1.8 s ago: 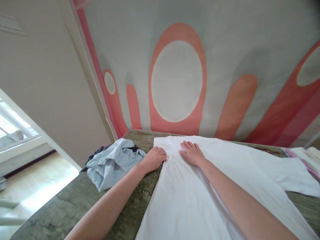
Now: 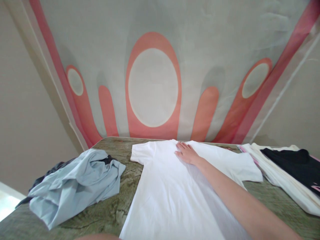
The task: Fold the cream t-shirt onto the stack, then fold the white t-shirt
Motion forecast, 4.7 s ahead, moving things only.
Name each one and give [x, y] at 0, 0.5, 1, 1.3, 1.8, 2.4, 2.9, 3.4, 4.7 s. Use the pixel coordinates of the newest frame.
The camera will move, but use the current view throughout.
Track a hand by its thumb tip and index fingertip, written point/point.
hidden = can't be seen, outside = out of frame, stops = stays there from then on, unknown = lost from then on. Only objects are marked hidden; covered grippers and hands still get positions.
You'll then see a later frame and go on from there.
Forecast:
white t-shirt: [182, 183] [184, 182] [192, 184] [192, 184] [195, 189] [196, 199] [192, 207] [196, 209] [194, 193]
right hand: [177, 152]/[178, 144] [180, 153]/[181, 143] [186, 151]/[185, 144] [196, 149]/[197, 142] [198, 165]/[196, 155] [205, 178]/[202, 164] [207, 185]/[204, 170] [223, 194]/[218, 175] [209, 164]/[209, 155]

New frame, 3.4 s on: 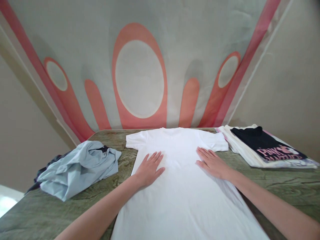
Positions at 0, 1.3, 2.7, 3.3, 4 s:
white t-shirt: [179, 175] [179, 166] [179, 167] [185, 175] [181, 170]
left hand: [164, 168]/[164, 156] [167, 147]/[166, 140] [152, 196]/[156, 174] [163, 195]/[163, 176] [178, 159]/[174, 150]
right hand: [198, 163]/[197, 151] [190, 144]/[191, 137] [234, 194]/[229, 173] [218, 191]/[214, 170] [182, 155]/[179, 146]

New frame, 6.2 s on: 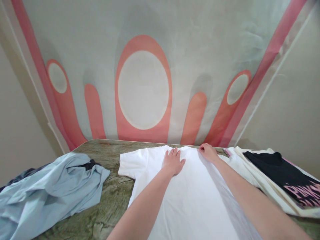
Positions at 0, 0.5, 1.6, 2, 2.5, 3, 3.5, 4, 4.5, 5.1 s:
white t-shirt: [186, 189] [186, 190] [185, 189] [182, 192] [181, 194] [180, 196] [180, 195] [179, 195] [178, 193] [177, 192]
left hand: [185, 159]/[180, 151] [178, 156]/[170, 151] [169, 151]/[164, 145] [140, 153]/[140, 146] [129, 174]/[126, 159] [125, 168]/[129, 168] [123, 167]/[127, 165] [123, 164]/[124, 162] [152, 167]/[157, 163] [226, 184]/[216, 170]
right hand: [199, 150]/[199, 150] [189, 154]/[190, 148] [191, 152]/[192, 149] [191, 152]/[193, 149] [150, 181]/[147, 169] [138, 200]/[139, 178] [138, 199]/[140, 176] [179, 175]/[179, 162] [229, 159]/[230, 157] unknown

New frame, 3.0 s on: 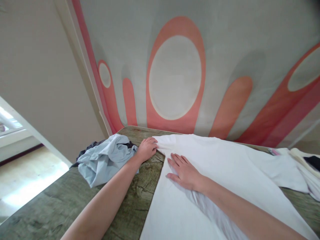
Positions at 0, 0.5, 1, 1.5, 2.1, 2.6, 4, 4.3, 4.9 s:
white t-shirt: [207, 182] [208, 182] [205, 182] [205, 180] [203, 179] [201, 179] stops
left hand: [155, 149]/[159, 150] [154, 148]/[157, 147] [154, 146]/[154, 145] [180, 152]/[185, 149] [268, 183]/[255, 167] [268, 184]/[258, 168] unknown
right hand: [168, 175]/[168, 159] [168, 175]/[169, 158] [207, 163]/[207, 152] [276, 158]/[277, 157] unknown

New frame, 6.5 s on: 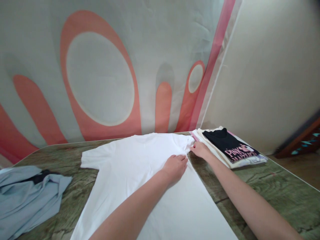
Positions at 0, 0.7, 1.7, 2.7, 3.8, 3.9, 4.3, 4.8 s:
white t-shirt: [149, 181] [149, 182] [150, 188] [151, 191] [152, 193] [151, 194] [153, 197] [151, 200]
left hand: [188, 165]/[190, 161] [185, 162]/[190, 159] [185, 163]/[190, 160] [186, 166]/[189, 161] [102, 173]/[104, 161] [107, 177]/[109, 164] [97, 194]/[102, 179] [93, 187]/[93, 182]
right hand: [191, 147]/[194, 149] [195, 174]/[189, 162] [199, 182]/[189, 171] outside/[221, 237] [179, 161]/[177, 151] [176, 165]/[174, 153] [174, 177]/[171, 163] [150, 179]/[149, 165]

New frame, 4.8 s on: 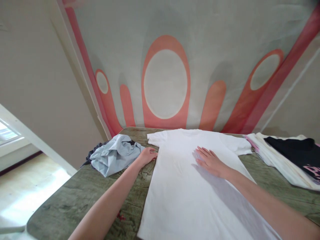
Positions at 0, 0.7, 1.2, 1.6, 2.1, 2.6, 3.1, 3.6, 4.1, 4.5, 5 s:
white t-shirt: [198, 177] [198, 175] [197, 174] [196, 174] [199, 173] [201, 172] [201, 170] [202, 171] [199, 172] [199, 174] [198, 171]
left hand: [158, 154]/[156, 151] [170, 155]/[170, 147] [169, 162]/[166, 152] [167, 180]/[167, 163] [178, 188]/[183, 170] [178, 194]/[183, 176] outside/[212, 221] [196, 228]/[203, 230] [197, 198]/[202, 184] [194, 210]/[200, 187] [184, 183]/[189, 170]
right hand: [198, 161]/[196, 151] [192, 153]/[193, 145] [218, 163]/[222, 154] [232, 193]/[229, 174] [276, 198]/[268, 178] [272, 223]/[261, 194] outside/[220, 207] outside/[219, 236] [220, 187]/[212, 171] [223, 196]/[213, 176] [244, 174]/[238, 165]

